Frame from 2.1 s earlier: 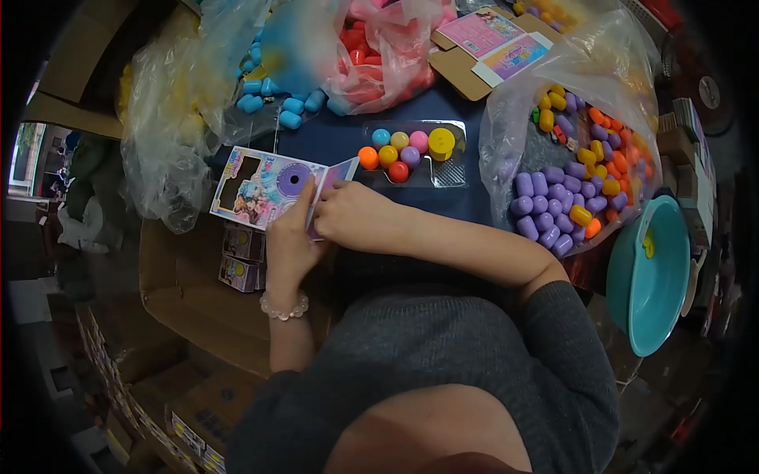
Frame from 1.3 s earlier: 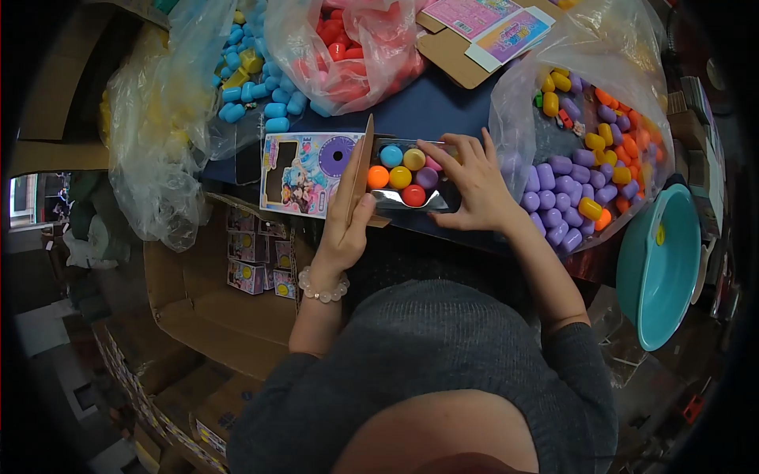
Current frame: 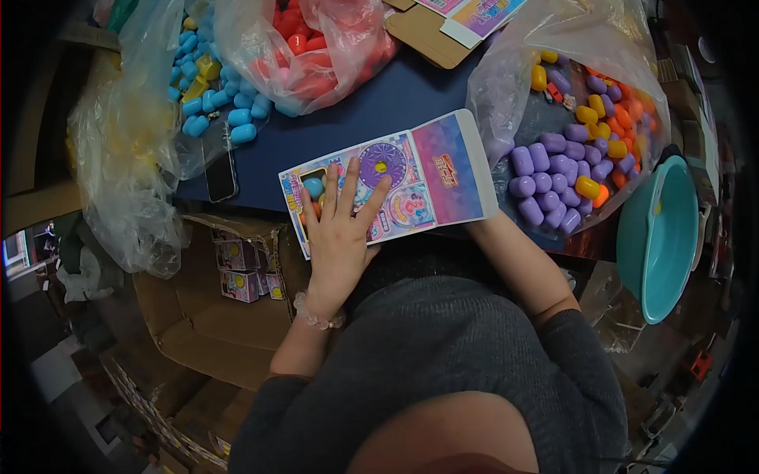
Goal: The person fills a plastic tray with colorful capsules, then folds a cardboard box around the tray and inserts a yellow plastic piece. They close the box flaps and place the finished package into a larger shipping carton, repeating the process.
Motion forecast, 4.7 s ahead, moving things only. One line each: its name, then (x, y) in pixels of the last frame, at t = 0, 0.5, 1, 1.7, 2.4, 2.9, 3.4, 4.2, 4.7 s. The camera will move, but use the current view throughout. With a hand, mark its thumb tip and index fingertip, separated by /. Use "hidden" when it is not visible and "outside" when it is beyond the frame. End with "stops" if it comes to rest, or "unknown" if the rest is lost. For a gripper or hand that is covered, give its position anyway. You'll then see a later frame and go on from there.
printed toy box: (362, 193) (377, 175) (378, 169) (353, 180) (335, 161) (349, 192) (354, 192) (358, 176) (367, 194)
round yellow plastic knob: hidden hidden (657, 214) (406, 151) (373, 102) (372, 168) (371, 165) hidden hidden
left hand: (376, 235)/(385, 179) (362, 238)/(381, 166) (367, 236)/(384, 162) (365, 225)/(371, 175) (335, 185)/(339, 126) (363, 167)/(353, 120) (376, 213)/(373, 134) (337, 203)/(324, 161) (362, 252)/(312, 178)
right hand: (463, 139)/(421, 134) (673, 209)/(672, 200) (652, 220)/(662, 207) (418, 152)/(405, 141) (375, 105)/(373, 100) (389, 177)/(376, 159) (378, 170)/(375, 139) (401, 153)/(387, 125) (428, 197)/(368, 189)

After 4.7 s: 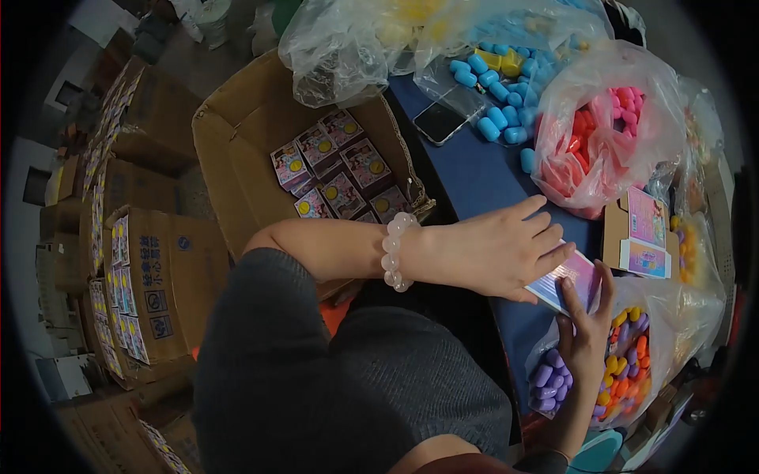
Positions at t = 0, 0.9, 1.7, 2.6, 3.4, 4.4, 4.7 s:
printed toy box: (565, 282) (356, 157) hidden hidden hidden hidden hidden
clear plastic tray: hidden hidden hidden (458, 425) (458, 469) (514, 266) (514, 266)
left hand: (528, 301)/(567, 245) (323, 112)/(349, 121) (354, 199)/(352, 202) (479, 427)/(479, 428) (448, 414)/(451, 414) (486, 65)/(487, 59) (485, 74)/(491, 63)
right hand: (565, 313)/(566, 280) (422, 246)/(379, 237) (515, 368)/(519, 366) (458, 428)/(460, 429) outside (543, 363)/(538, 350) (619, 366)/(616, 354)

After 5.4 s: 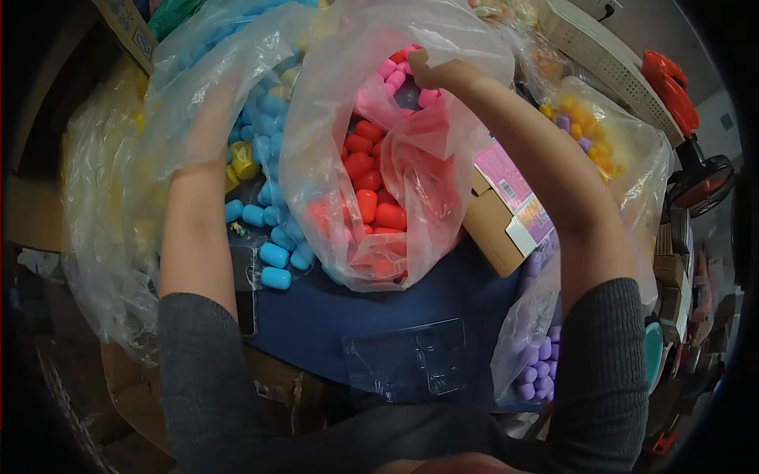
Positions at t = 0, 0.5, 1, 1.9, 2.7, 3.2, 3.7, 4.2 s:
pale yellow capsule: hidden (247, 204) (352, 337) (417, 330) stops
blue capsule: hidden (230, 220) (328, 335) hidden (425, 371) stops
pink capsule: hidden hidden hidden (450, 324) (455, 350) stops
golden yellow capsule: hidden hidden hidden hidden (565, 277) (565, 277) (575, 318) (390, 352)
left hand: (246, 88)/(232, 75) (261, 210)/(249, 185) (356, 352)/(351, 327) (424, 368)/(427, 360) (417, 374)/(415, 358) (566, 338)/(579, 332) (576, 321)/(585, 307) (400, 362)/(390, 344)
right hand: (410, 88)/(403, 82) (386, 124)/(378, 115) (385, 175)/(371, 155) (447, 344)/(453, 330) (464, 374)/(480, 360) (571, 272)/(575, 260) (612, 286)/(612, 282) (501, 400)/(512, 378)

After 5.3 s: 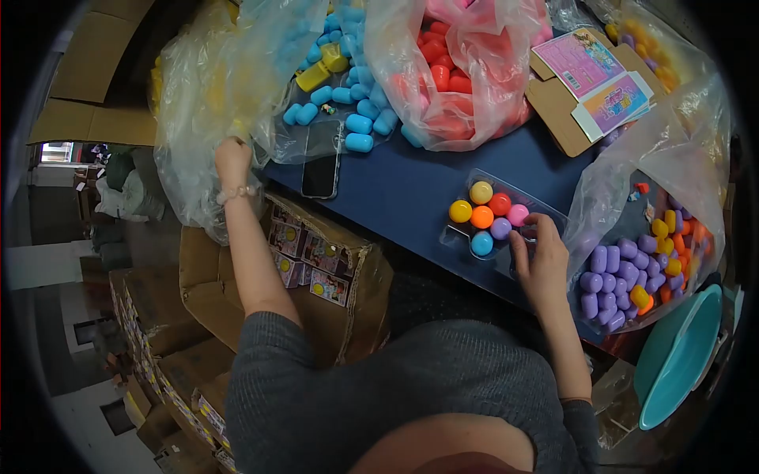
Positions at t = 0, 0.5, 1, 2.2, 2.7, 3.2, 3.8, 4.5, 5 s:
yellow plastic cylinder: hidden hidden (459, 277) hidden (542, 212) (542, 212) (542, 212) (542, 212) (547, 230)
printed toy box: (593, 85) (593, 85) (593, 85) (657, 230) (580, 338) (562, 349) (562, 346) (362, 208) (384, 205)
left hand: (246, 143)/(241, 144) (247, 111)/(235, 109) (464, 273)/(492, 302) unknown
right hand: (515, 235)/(527, 220) (553, 245)/(562, 236) (504, 319)/(505, 266) unknown

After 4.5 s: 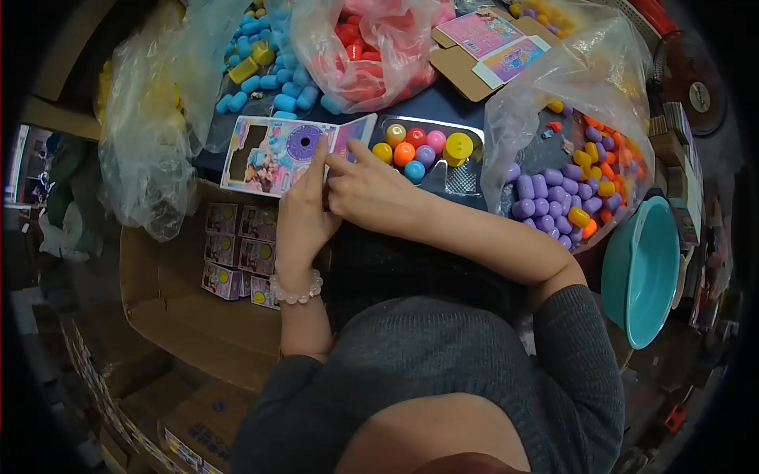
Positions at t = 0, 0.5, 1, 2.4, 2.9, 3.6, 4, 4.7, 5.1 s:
clear plastic tray: (429, 156) (418, 158) (463, 184) hidden hidden hidden hidden hidden hidden
pale yellow capsule: (396, 135) (397, 143) hidden hidden hidden (375, 137) hidden hidden hidden
pink capsule: (436, 141) (438, 145) (454, 163) hidden hidden hidden hidden hidden hidden
purple capsule: (425, 155) (429, 161) (445, 178) hidden hidden hidden hidden hidden hidden
yellow plastic cylinder: (458, 148) (464, 160) (472, 173) hidden hidden hidden hidden hidden hidden
printed toy box: (288, 156) (307, 153) (376, 174) (426, 162) (426, 167) (410, 162) (416, 154) (406, 186) (404, 190)
round yellow plastic knob: hidden hidden hidden (636, 236) (672, 218) (463, 164) (449, 123) (431, 174) (433, 173)
left hand: (339, 205)/(325, 140) (347, 174)/(337, 143) (441, 215)/(422, 160) (402, 214)/(444, 156) (406, 223)/(445, 165) (400, 203)/(431, 155) (400, 171)/(424, 124) (417, 193)/(410, 150) (424, 186)/(429, 143)
right hand: (345, 198)/(338, 184) (441, 196)/(428, 121) (460, 195)/(474, 138) (647, 252)/(651, 244) (677, 213)/(667, 217) (472, 169)/(469, 157) (450, 117)/(445, 115) (445, 183)/(436, 169) (435, 173)/(439, 153)

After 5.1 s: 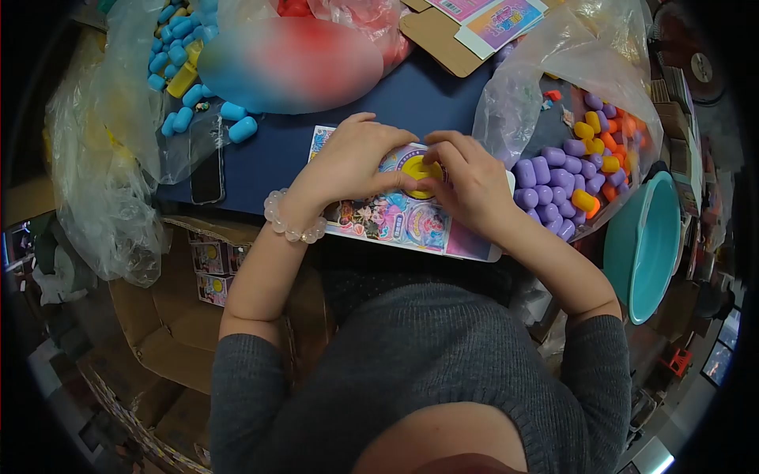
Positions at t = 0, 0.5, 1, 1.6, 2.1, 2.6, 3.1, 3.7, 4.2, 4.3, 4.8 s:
printed toy box: (389, 196) (426, 179) (402, 162) (398, 153) (400, 189) (380, 188) (198, 333) (255, 293) hidden hidden hidden
round yellow plastic knob: (421, 175) (426, 131) hidden hidden (437, 203) (415, 229) (219, 341) (264, 288) hidden hidden hidden
left hand: (413, 197)/(413, 140) (371, 242)/(417, 140) (393, 216)/(400, 124) (391, 218)/(389, 124) (398, 307)/(408, 287) (354, 221)/(300, 164) (191, 333)/(183, 326) (252, 314)/(253, 321) (255, 277)/(263, 275) (347, 316)/(356, 312) (530, 298)/(532, 297)
right hand: (425, 180)/(428, 157) (532, 135)/(490, 107) (504, 145)/(460, 105) (465, 203)/(432, 158) (474, 247)/(453, 247) (422, 258)/(438, 196) (366, 235)/(341, 213) (373, 221)/(350, 204) (536, 297)/(548, 303) (530, 296)/(539, 301) (533, 292)/(537, 294)

